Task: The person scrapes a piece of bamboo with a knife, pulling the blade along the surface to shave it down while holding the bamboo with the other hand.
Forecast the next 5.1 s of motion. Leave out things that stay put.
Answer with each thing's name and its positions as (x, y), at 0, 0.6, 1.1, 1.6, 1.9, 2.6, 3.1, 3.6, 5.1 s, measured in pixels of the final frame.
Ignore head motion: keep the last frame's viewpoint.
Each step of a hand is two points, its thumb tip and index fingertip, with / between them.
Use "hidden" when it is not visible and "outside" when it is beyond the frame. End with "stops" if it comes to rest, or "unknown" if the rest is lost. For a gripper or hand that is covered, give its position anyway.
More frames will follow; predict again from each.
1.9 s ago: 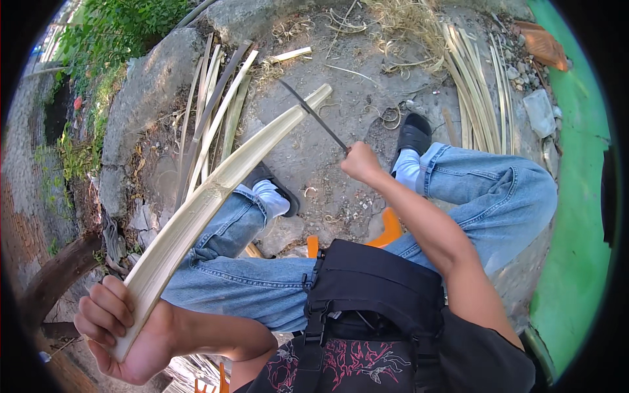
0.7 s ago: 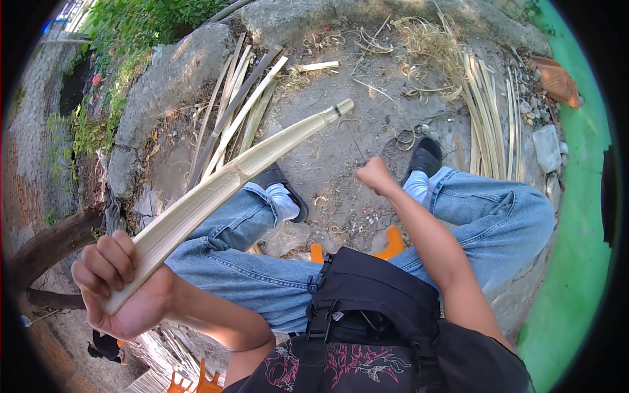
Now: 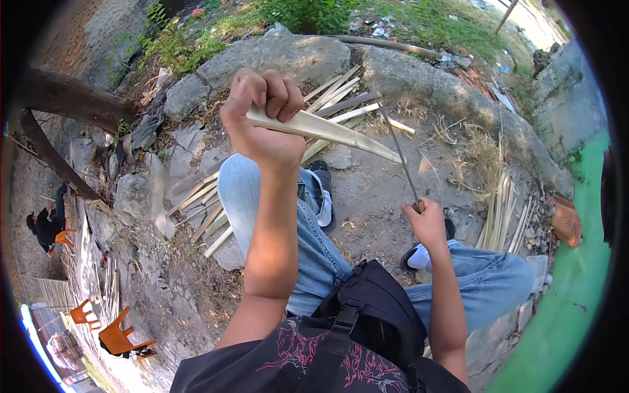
long split bamboo strip: (329, 131) (338, 126) (374, 111) (371, 115) (386, 140) (448, 201) (454, 205) (460, 211) (464, 220)
long dark-bladed knife: (404, 163) (381, 150) (408, 173) (404, 173) (413, 154) (395, 162) (396, 176) (389, 187) (406, 181)
left hand: (240, 86)/(261, 100) (261, 55)/(280, 78) (279, 34)/(318, 50) (289, 51)/(315, 59) (305, 82)/(319, 100) (379, 170)/(388, 182) (398, 188)/(385, 186) (403, 208)/(398, 188) (421, 220)/(411, 204)
right hand: (406, 205)/(414, 213) (386, 210)/(397, 218) (397, 214)/(404, 229) (393, 212)/(403, 228) (411, 215)/(403, 236) (423, 282)/(408, 291) (427, 293)/(417, 300) (425, 304)/(415, 304) (433, 303)/(416, 313)

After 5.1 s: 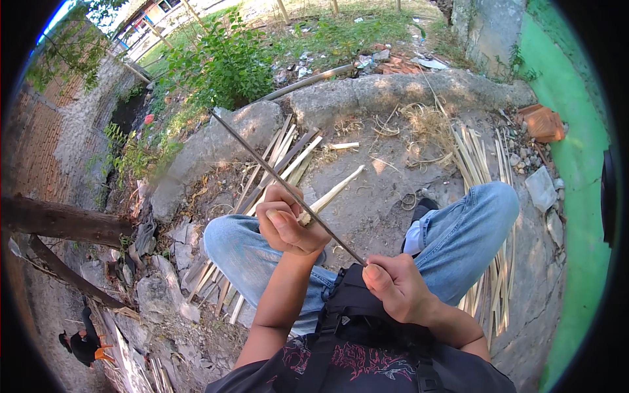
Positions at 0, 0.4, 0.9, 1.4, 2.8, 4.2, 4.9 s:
long split bamboo strip: (330, 195) (332, 192) (312, 183) (285, 166) (276, 187) (276, 177) (272, 181)
long dark-bladed knife: (293, 194) (297, 198) (354, 190) (329, 168) (302, 192) (279, 186) (328, 184)
left hand: (275, 211)/(288, 206) (273, 206)/(284, 208) (223, 190)/(244, 197) (170, 171)/(210, 167) (146, 190)/(157, 207) (154, 180)/(171, 188) (149, 185)/(162, 193)
right hand: (366, 268)/(373, 285) (374, 264)/(377, 282) (372, 219)/(379, 242) (346, 193)/(358, 215) (340, 208)/(350, 228) (324, 206)/(334, 230) (346, 199)/(354, 220)

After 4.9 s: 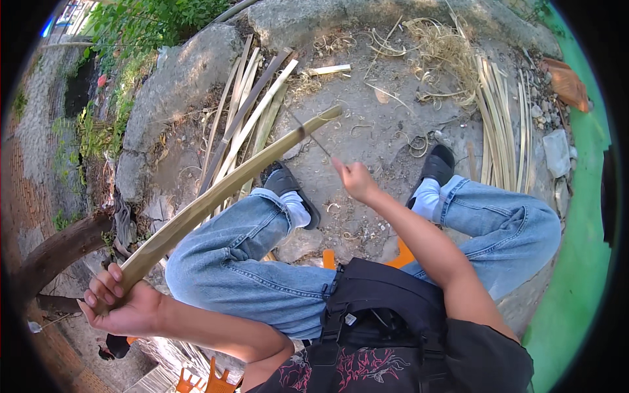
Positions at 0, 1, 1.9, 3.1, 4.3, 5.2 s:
long split bamboo strip: (226, 188) (216, 200) (212, 211) (216, 212) (210, 222) (212, 222)
long dark-bladed knife: (313, 138) (357, 130) (283, 147) (267, 168) (341, 145) (306, 154)
left hand: (81, 301)/(98, 302) (86, 300)/(102, 301) (93, 311)/(109, 309) (105, 307)/(121, 310) (101, 293)/(116, 300) (107, 309)/(114, 308)
right hand: (340, 161)/(352, 183) (365, 142)/(375, 160) (329, 167)/(354, 182) (325, 182)/(353, 200) (356, 166)/(371, 189) (342, 190)/(352, 192)

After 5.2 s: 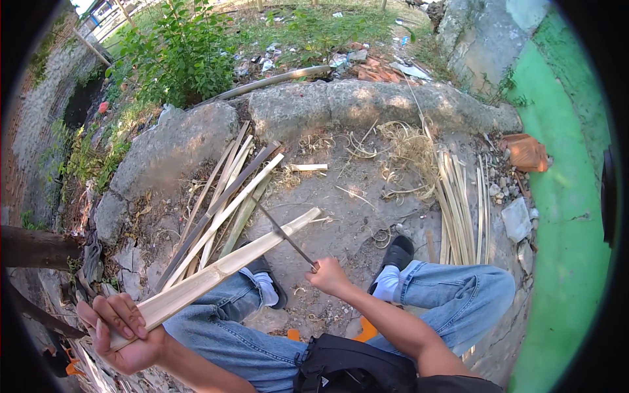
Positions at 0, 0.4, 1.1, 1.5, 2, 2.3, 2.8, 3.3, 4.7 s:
long split bamboo strip: (218, 270) (216, 270) (213, 269) (216, 264) (221, 261) (213, 262) (223, 257) (215, 259) (218, 281)
long dark-bladed knife: (285, 236) (253, 249) (279, 238) (291, 230) (330, 221) (285, 231) (340, 221) (309, 223) (288, 240)
left hand: (99, 316)/(104, 319) (93, 307)/(103, 317) (84, 306)/(96, 320) (82, 296)/(97, 313) (89, 287)/(103, 305) (81, 290)/(95, 312) (83, 281)/(96, 306) (78, 288)/(91, 313) (81, 312)/(112, 318)
right hand: (314, 271)/(323, 273) (303, 281)/(309, 280) (321, 273)/(323, 272) (322, 269)/(324, 268) (341, 256)/(346, 258) (323, 265)/(325, 264) (346, 254)/(350, 254) (338, 256)/(340, 255) (311, 285)/(324, 288)

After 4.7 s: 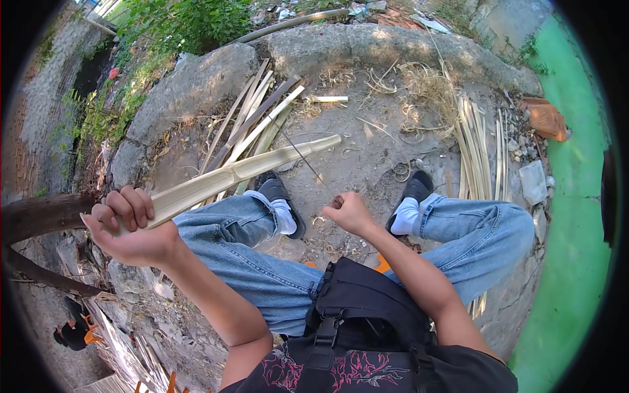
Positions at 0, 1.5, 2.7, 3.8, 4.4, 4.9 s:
long split bamboo strip: (232, 174) (243, 170) (237, 173) (251, 168) (244, 175) (235, 173)
long dark-bladed knife: (305, 160) (268, 161) (258, 168) (334, 158) (333, 171) (315, 163)
left hand: (81, 216)/(114, 222) (79, 229)/(109, 240) (80, 228)/(110, 238) (84, 225)/(113, 241) (82, 213)/(109, 230) (85, 209)/(107, 226)
right hand: (328, 206)/(341, 212) (311, 211)/(317, 212) (302, 218)/(310, 220) (336, 201)/(340, 204) (337, 203)/(341, 205) (329, 205)/(332, 206)

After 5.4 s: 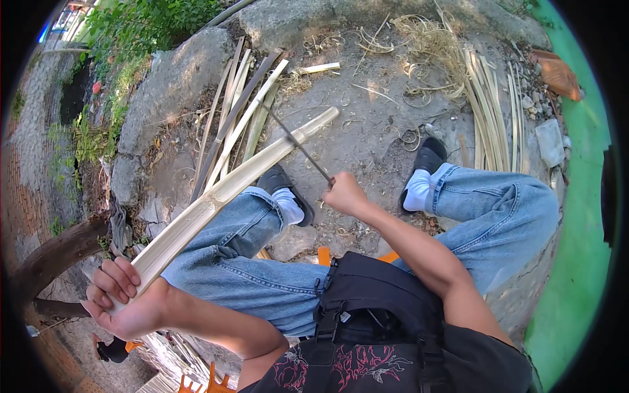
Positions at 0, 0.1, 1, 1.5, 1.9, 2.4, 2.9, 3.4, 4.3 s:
long split bamboo strip: (214, 198) (213, 199) (209, 197) (215, 190) (211, 194) (207, 196) (214, 184) stops
long dark-bladed knife: (297, 144) (263, 154) (278, 142) (343, 129) (339, 129) (304, 139) (348, 125) (259, 150) (309, 130)
left hand: (84, 293)/(108, 302) (81, 300)/(105, 305) (78, 290)/(101, 297) (79, 283)/(102, 290) (79, 282)/(100, 290) (76, 286)/(97, 295) (76, 273)/(95, 280) (76, 279)/(96, 281) (77, 278)/(97, 280)
right hand: (330, 189)/(336, 191) (314, 199)/(320, 198) (332, 182)/(336, 184) (351, 167)/(356, 169) (357, 166)/(360, 167) (344, 170)/(348, 170) (358, 166)/(361, 166) (321, 175)/(324, 172) (344, 168)/(345, 168)

